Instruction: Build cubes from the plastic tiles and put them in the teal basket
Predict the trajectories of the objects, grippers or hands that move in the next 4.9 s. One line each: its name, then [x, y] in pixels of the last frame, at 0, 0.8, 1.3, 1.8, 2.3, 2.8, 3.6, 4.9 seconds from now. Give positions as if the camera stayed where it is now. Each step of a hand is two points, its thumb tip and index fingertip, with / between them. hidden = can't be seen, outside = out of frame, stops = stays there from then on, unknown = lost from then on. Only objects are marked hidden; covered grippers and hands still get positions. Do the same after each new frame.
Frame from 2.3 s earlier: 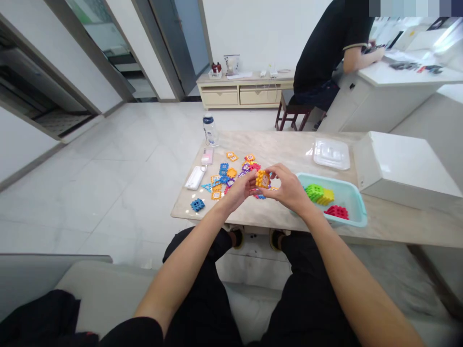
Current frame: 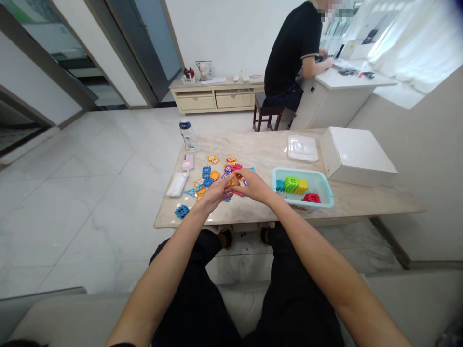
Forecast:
partly built orange tile cube: [234, 180] [237, 182] [240, 207] [237, 203] stops
orange square tile: [200, 195] [200, 195] [200, 195] [200, 195] [205, 196] [208, 194] [228, 182] [224, 186]
left hand: [235, 174]/[235, 181] [235, 181]/[234, 184] [209, 181]/[207, 178] [197, 194]/[197, 193] [212, 193]/[206, 189] [212, 184]/[208, 182] [234, 178]/[235, 178] [239, 190]/[232, 185]
right hand: [229, 189]/[230, 178] [236, 188]/[235, 177] [242, 213]/[242, 205] [239, 210]/[239, 197] [238, 196]/[241, 195] [241, 197]/[243, 197] [237, 188]/[234, 180] [235, 194]/[233, 187]

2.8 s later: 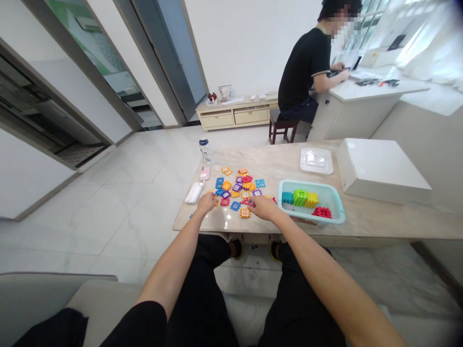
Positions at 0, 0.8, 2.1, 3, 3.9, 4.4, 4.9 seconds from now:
partly built orange tile cube: [245, 212] [245, 212] [245, 212] [246, 212] [245, 196] [242, 187] [241, 189]
orange square tile: [216, 200] [233, 190] [230, 194] hidden hidden hidden hidden
left hand: [223, 193]/[220, 190] [241, 187]/[242, 187] [246, 198]/[239, 194] [232, 193]/[232, 193] [234, 189]/[234, 192] [240, 185]/[243, 189] [240, 187]/[242, 190]
right hand: [248, 206]/[250, 206] [243, 197]/[241, 189] [242, 203]/[241, 196] [247, 216]/[247, 205] [246, 203]/[248, 194] [243, 195]/[241, 182] [242, 197]/[240, 185]

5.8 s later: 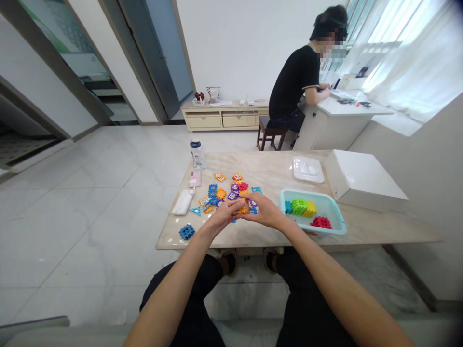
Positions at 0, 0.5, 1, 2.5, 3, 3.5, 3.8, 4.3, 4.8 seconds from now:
partly built orange tile cube: [245, 204] [244, 204] [245, 202] [245, 202] [244, 200] [244, 201] [245, 202] [250, 212] [247, 221]
left hand: [245, 202]/[244, 206] [246, 200]/[247, 202] [247, 201]/[250, 205] [248, 203]/[250, 201] [248, 200]/[244, 198] [244, 199]/[242, 200] [245, 200]/[242, 200] [228, 192]/[228, 194] [225, 192]/[227, 192]
right hand: [240, 217]/[239, 200] [242, 212]/[241, 196] [243, 211]/[240, 195] [243, 208]/[240, 196] [245, 204]/[242, 193] [244, 206]/[244, 196] [243, 207]/[245, 196] [252, 218]/[254, 210] [249, 227]/[251, 217]

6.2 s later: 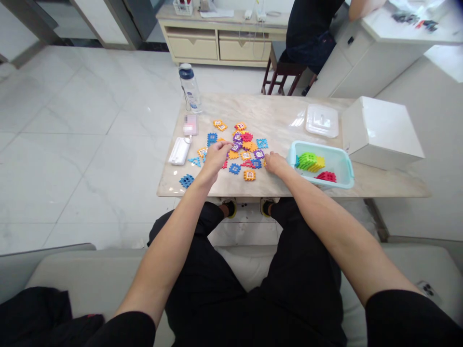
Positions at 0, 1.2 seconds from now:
orange square tile: [265, 162] [249, 156]
left hand: [232, 147]/[234, 147] [248, 160]/[243, 164]
right hand: [267, 164]/[267, 159] [243, 164]/[243, 154]

